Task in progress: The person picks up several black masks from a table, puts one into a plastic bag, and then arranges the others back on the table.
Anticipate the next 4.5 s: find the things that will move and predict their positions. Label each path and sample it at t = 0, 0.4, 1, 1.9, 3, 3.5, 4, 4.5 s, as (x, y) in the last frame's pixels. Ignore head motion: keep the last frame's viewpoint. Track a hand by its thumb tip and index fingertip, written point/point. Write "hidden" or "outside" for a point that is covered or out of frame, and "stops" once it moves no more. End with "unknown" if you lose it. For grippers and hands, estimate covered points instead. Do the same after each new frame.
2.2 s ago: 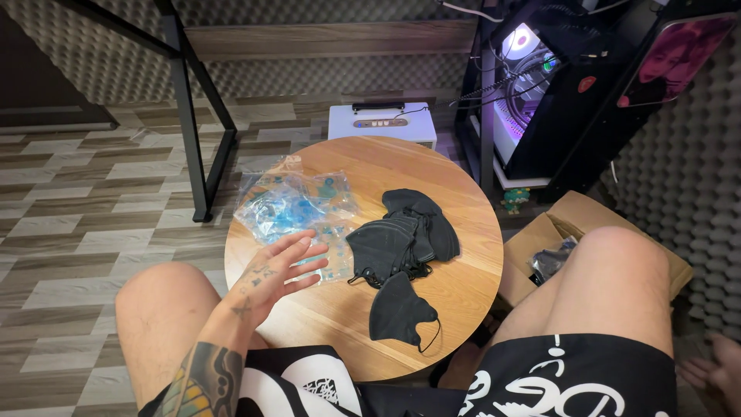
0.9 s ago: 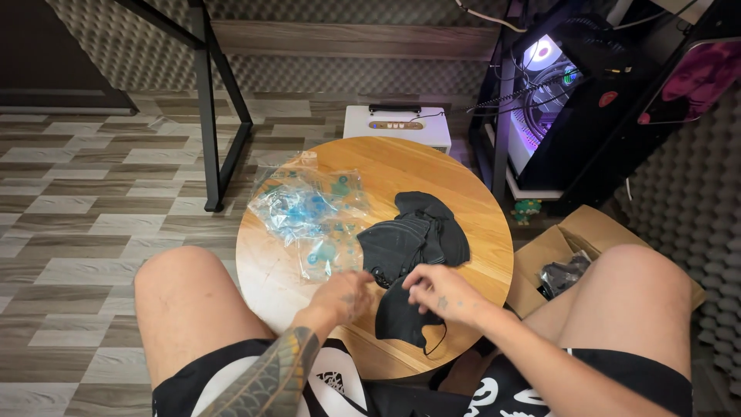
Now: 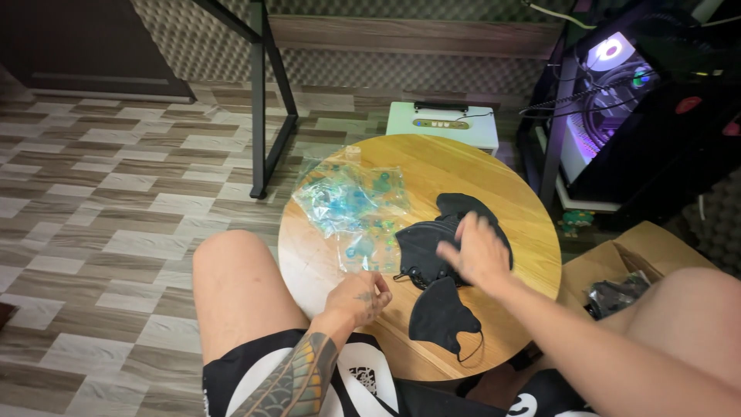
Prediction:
black face masks: (441, 315) (448, 304) (413, 252) (384, 257) (405, 259) (402, 258) (404, 257) (411, 253)
black face mask: hidden hidden hidden hidden (441, 242) (448, 243) (473, 229) (422, 248)
left hand: (388, 293)/(384, 295) (397, 295)/(391, 294) (392, 236)/(387, 228) (379, 231)/(376, 237) (403, 241)/(401, 248) (397, 239)/(393, 245) (402, 237)/(397, 242) (416, 240)/(410, 249)
right hand: (437, 256)/(460, 246) (454, 303)/(469, 292) (450, 264)/(452, 265) (471, 243)/(470, 232) (450, 248)/(469, 236) (472, 250)/(475, 251) (499, 229)/(504, 217) (447, 239)/(459, 238)

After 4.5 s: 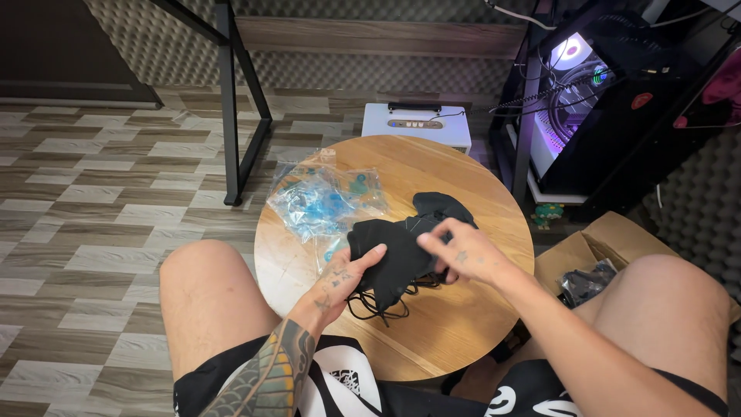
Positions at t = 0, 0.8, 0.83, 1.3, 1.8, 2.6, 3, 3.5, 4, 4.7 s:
black face masks: (388, 255) (382, 254) (382, 254) (382, 250) (395, 253) (384, 246) (378, 243) (371, 242) (376, 243) (388, 249)
black face mask: hidden (432, 244) (432, 242) (443, 231) (407, 248) hidden hidden hidden hidden hidden
black face mask: hidden hidden hidden hidden hidden hidden hidden (421, 245) (439, 238) (392, 246)
left hand: (393, 242)/(388, 251) (381, 239)/(378, 248) (381, 238)/(378, 248) (384, 237)/(383, 246) (396, 241)/(393, 251) (389, 240)/(388, 249) (383, 232)/(380, 240) (374, 234)/(371, 241) (378, 234)/(374, 242) (337, 206)/(376, 228)
right hand: (424, 239)/(436, 237) (447, 255)/(454, 250) (447, 255)/(454, 249) (476, 231)/(471, 223) (427, 248)/(434, 242) (441, 256)/(455, 244) (435, 263)/(456, 252) (425, 250)/(437, 233) (464, 244)/(463, 239) (421, 243)/(427, 242)

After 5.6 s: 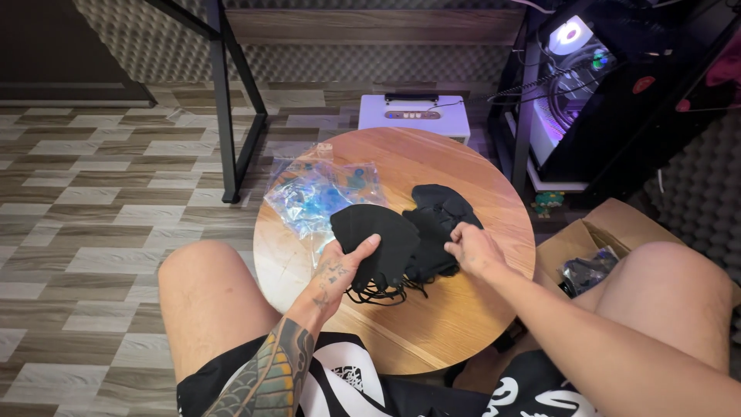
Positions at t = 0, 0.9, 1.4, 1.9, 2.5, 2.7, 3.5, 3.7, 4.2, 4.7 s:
black face mask: hidden hidden hidden (435, 242) (409, 233) (392, 239) hidden hidden hidden hidden
black face mask: hidden hidden hidden hidden hidden hidden (430, 231) (438, 237) (456, 237) (400, 244)
left hand: (386, 232)/(378, 238) (369, 208)/(365, 235) (375, 241)/(365, 251) (370, 241)/(360, 253) (384, 222)/(375, 235) (381, 203)/(373, 230) (370, 237)/(359, 245) (367, 237)/(356, 248) (370, 236)/(360, 245) (380, 233)/(384, 239)
right hand: (448, 249)/(452, 244) (412, 233)/(420, 231) (437, 254)/(450, 229) (449, 246)/(455, 238) (423, 217)/(423, 207) (403, 222)/(409, 215) (449, 235)/(456, 233) (457, 246)/(465, 243) (462, 233)/(467, 227) (409, 251)/(413, 250)

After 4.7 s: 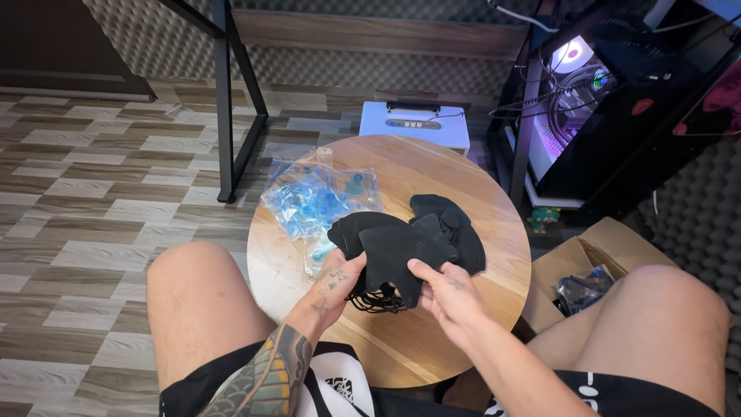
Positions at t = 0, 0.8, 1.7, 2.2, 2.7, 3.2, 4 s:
black face masks: (373, 249) (382, 245) (364, 242) (362, 245) (363, 244) (379, 254) (358, 243)
black face mask: hidden hidden (429, 251) (431, 278) (465, 236) (391, 255) hidden
black face mask: hidden hidden hidden hidden (419, 270) (427, 263) (437, 254)
left hand: (380, 243)/(383, 249) (371, 223)/(390, 234) (376, 233)/(364, 238) (375, 234)/(362, 240) (376, 232)/(364, 238) (385, 218)/(381, 228) (368, 228)/(355, 232)
right hand: (408, 262)/(412, 261) (412, 247)/(420, 258) (444, 261)/(452, 266) (444, 272)/(460, 266) (496, 216)/(486, 213) (411, 244)/(424, 247) (468, 241)/(476, 234)

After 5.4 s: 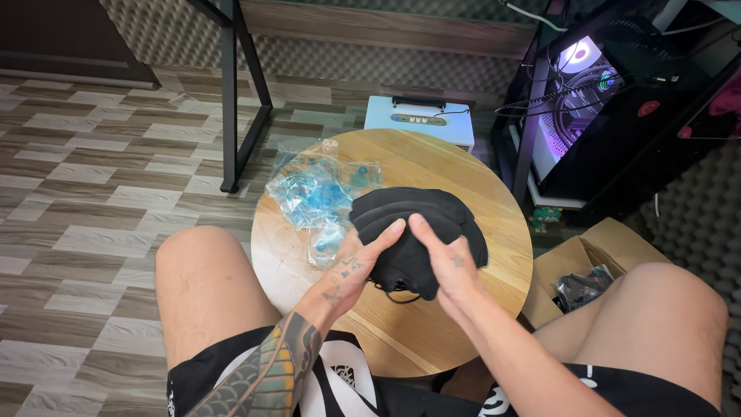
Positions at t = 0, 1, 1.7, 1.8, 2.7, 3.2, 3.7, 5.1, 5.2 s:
black face masks: (405, 237) (430, 215) (445, 235) (444, 240) (458, 222) (488, 285) (498, 294) (489, 303) (488, 298)
clear plastic bag: (328, 241) (328, 241) (328, 241) (328, 241) (328, 241) (328, 241) (328, 241) (377, 222) (365, 216)
left hand: (424, 211)/(396, 203) (428, 154)/(429, 148) (479, 180)/(455, 144) (499, 193)/(485, 166) (450, 151)/(457, 160) (328, 241)/(304, 240) (342, 205)/(338, 204) (362, 257)/(368, 240) (364, 238)/(365, 242)
right hand: (393, 209)/(416, 221) (430, 189)/(420, 195) (430, 209)/(444, 204) (422, 200)/(436, 201) (451, 196)/(440, 206) (486, 269)/(475, 272) (498, 281)/(485, 286) (488, 287)/(475, 301) (487, 282)/(473, 292)

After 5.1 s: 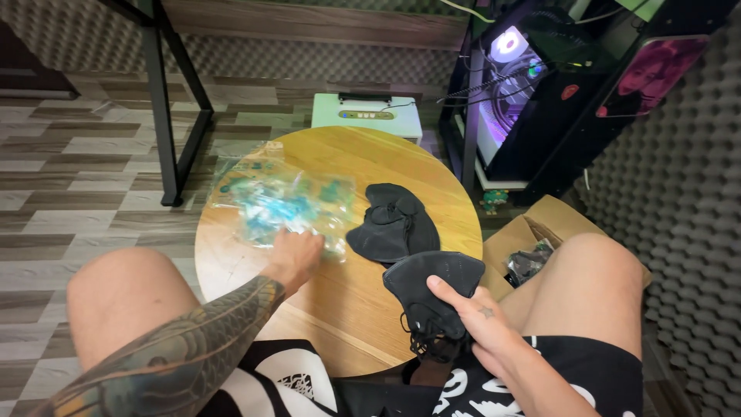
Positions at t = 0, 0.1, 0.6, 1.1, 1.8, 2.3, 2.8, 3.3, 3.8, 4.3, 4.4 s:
black face masks: (432, 292) (430, 287) (432, 231) (436, 196) (433, 217) (444, 230) (449, 142) (428, 181) (416, 220) (390, 254) (388, 273)
clear plastic bag: (303, 226) (286, 222) (300, 229) (334, 207) (340, 235) (350, 267) (356, 245) (369, 240) (360, 257) (355, 280) (348, 314)
left hand: (313, 260)/(317, 242) (313, 241)/(314, 244) (307, 185)/(326, 192) (281, 147)/(304, 154) (378, 269)/(390, 251) (346, 179)/(359, 189) (365, 169)/(362, 186) (387, 157)/(404, 175) (399, 158)/(399, 167) (393, 164)/(406, 182) (401, 166)/(412, 199)
right hand: (429, 276)/(419, 291) (427, 272)/(417, 283) (420, 209)/(427, 207) (417, 182)/(433, 174) (435, 201)/(420, 206) (439, 223)/(431, 215) (435, 145)/(422, 141) (421, 197)/(411, 180) (403, 207)/(397, 205) (395, 219)/(395, 229) (381, 235)/(389, 243)

